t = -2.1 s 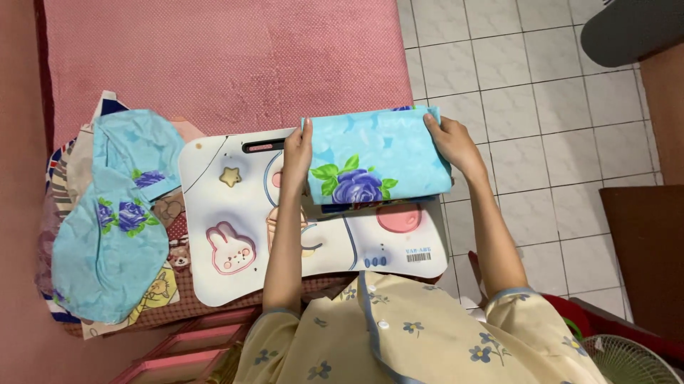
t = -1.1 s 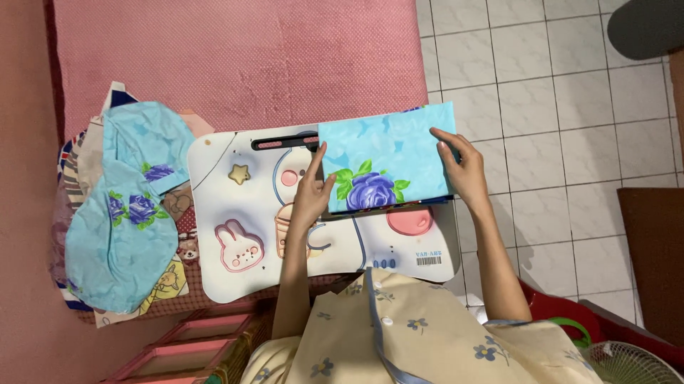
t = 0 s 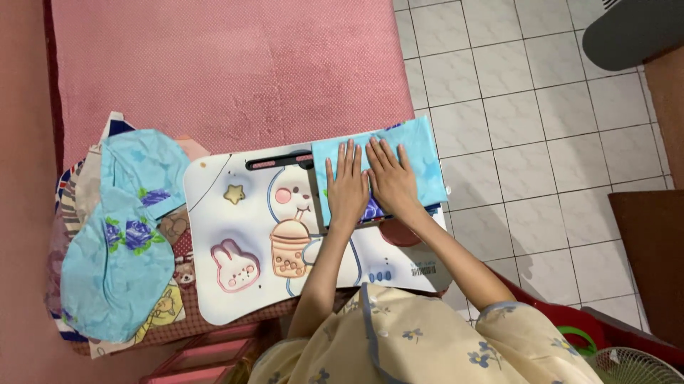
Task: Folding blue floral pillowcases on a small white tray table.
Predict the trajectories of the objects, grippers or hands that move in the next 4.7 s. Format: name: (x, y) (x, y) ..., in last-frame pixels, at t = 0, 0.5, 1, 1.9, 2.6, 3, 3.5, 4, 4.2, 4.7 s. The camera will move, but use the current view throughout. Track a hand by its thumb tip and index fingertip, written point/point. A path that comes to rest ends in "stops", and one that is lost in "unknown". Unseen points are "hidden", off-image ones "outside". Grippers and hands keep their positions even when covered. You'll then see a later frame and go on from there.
blue floral pillowcase: (122, 234) (122, 234) (122, 234) (122, 234) (122, 234) (122, 234) (122, 234) (124, 231) (101, 237) (86, 231)
left hand: (365, 172)/(360, 146) (363, 167)/(355, 142) (369, 168)/(363, 141) (334, 182)/(313, 157) (313, 211)/(294, 189) (221, 251)/(197, 239) (113, 279)/(92, 277) (132, 259)/(114, 254) (145, 254)/(108, 251) (108, 267)/(94, 256)
right hand: (369, 171)/(367, 144) (395, 152)/(404, 125) (402, 155)/(405, 128) (403, 164)/(412, 133) (366, 190)/(369, 162) (261, 233)/(245, 210) (119, 254)/(114, 243) (140, 226)/(171, 218) (120, 235)/(139, 233) (94, 215)/(112, 219)

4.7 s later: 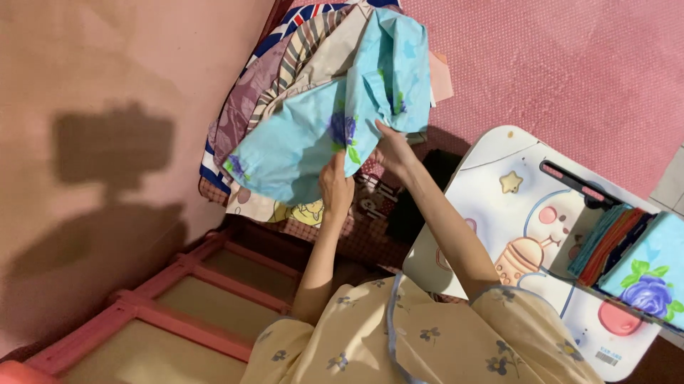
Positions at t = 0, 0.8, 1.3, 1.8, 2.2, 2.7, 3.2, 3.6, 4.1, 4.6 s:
blue floral pillowcase: (337, 115) (474, 198) (478, 247) (495, 297) (481, 291) (484, 305) (487, 290) (493, 270) (499, 260) (516, 215)
left hand: (343, 168)/(347, 152) (475, 275)/(481, 254) (506, 335)/(505, 314) (443, 339)/(440, 330) (405, 328)/(374, 304) (412, 356)/(404, 343) (405, 330)/(391, 310) (410, 312)/(398, 289) (431, 252)/(423, 251) (475, 175)/(457, 168)
right hand: (375, 115)/(366, 122) (527, 181)/(554, 158) (542, 258)/(570, 241) (530, 346)/(572, 338) (482, 365)/(487, 354) (451, 349)/(464, 343) outside/(473, 354) (510, 355)/(499, 350) (569, 284)/(562, 292) (564, 234)/(615, 217)

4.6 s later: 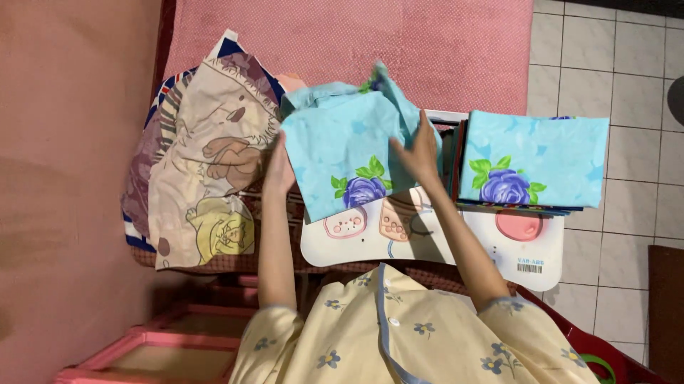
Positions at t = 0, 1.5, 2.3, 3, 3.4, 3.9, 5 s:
blue floral pillowcase: (353, 144) (351, 107) (343, 178) (356, 226) (359, 230) (361, 213) (351, 139)
left hand: (283, 121)/(294, 128) (248, 76)/(260, 84) (265, 213)/(269, 216) (287, 283)/(288, 283) (302, 283)/(282, 270) (299, 263)/(292, 230) (288, 140)/(279, 132)
right hand: (391, 141)/(421, 110) (446, 89)/(442, 92) (424, 214)/(423, 206) (438, 279)/(444, 267) (428, 279)/(428, 262) (433, 249)/(423, 219) (402, 148)/(426, 123)

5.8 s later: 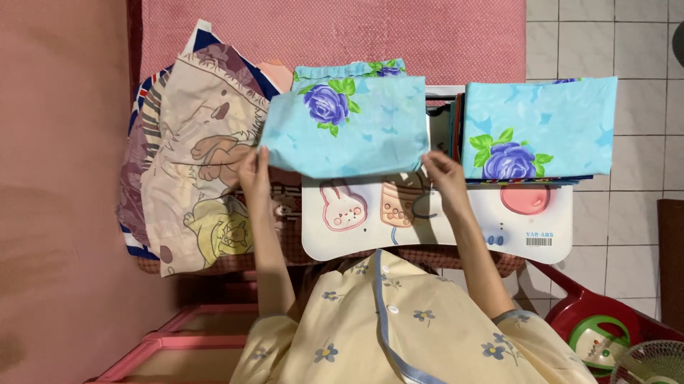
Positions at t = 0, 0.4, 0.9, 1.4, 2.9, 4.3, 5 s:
blue floral pillowcase: (347, 123) (361, 130) (357, 154) (358, 195) (365, 172) (356, 157) (353, 160)
left hand: (264, 145)/(270, 144) (258, 131)/(266, 147) (266, 192)/(276, 204) (299, 272)/(300, 275) (287, 138)/(282, 140) (268, 134)/(274, 119) (275, 104)/(281, 107)
right hand: (422, 160)/(421, 158) (473, 135)/(462, 133) (470, 172)/(462, 171) (458, 237)/(456, 241) (399, 118)/(397, 109) (415, 143)/(407, 145) (401, 67)/(406, 73)

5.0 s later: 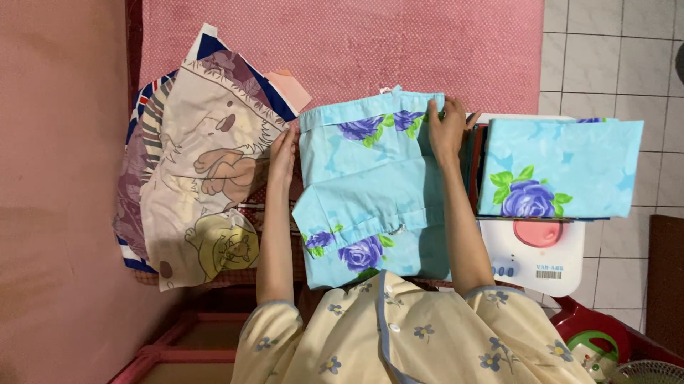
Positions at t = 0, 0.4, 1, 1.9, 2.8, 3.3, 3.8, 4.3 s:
left hand: (293, 125)/(298, 127) (290, 132)/(295, 136) (291, 153)/(281, 137) (301, 170)/(300, 137) (312, 147)/(305, 143) (280, 145)/(278, 147) (275, 143)/(275, 146) (276, 150)/(274, 153)
right hand: (432, 99)/(435, 103) (440, 96)/(439, 99) (339, 238)/(337, 226) (338, 250)/(335, 244) (321, 160)/(333, 149) (387, 154)/(396, 134) (421, 120)/(428, 120) (412, 115)/(414, 115)

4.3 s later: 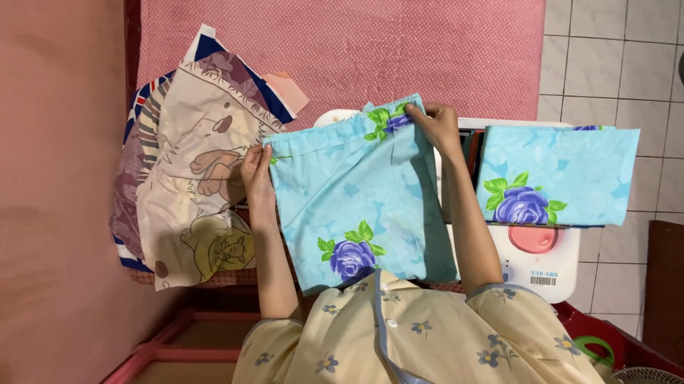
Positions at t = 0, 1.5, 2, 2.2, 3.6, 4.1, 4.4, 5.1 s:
blue floral pillowcase: (358, 195) (361, 370) (370, 355) (366, 325) (354, 180) (357, 180) (358, 187) (367, 218)
left hand: (269, 143)/(267, 146) (258, 367)/(254, 360) (271, 349)/(264, 344) (271, 309)/(264, 303) (270, 147)/(278, 152) (279, 194)/(282, 193) (278, 209)/(281, 211) (291, 276)/(297, 274)
right hand: (406, 110)/(408, 110) (450, 349)/(445, 347) (462, 339)/(457, 331) (468, 293)/(461, 288) (431, 155)/(425, 135) (434, 223)/(428, 192) (437, 221)/(443, 213) (449, 280)/(451, 272)

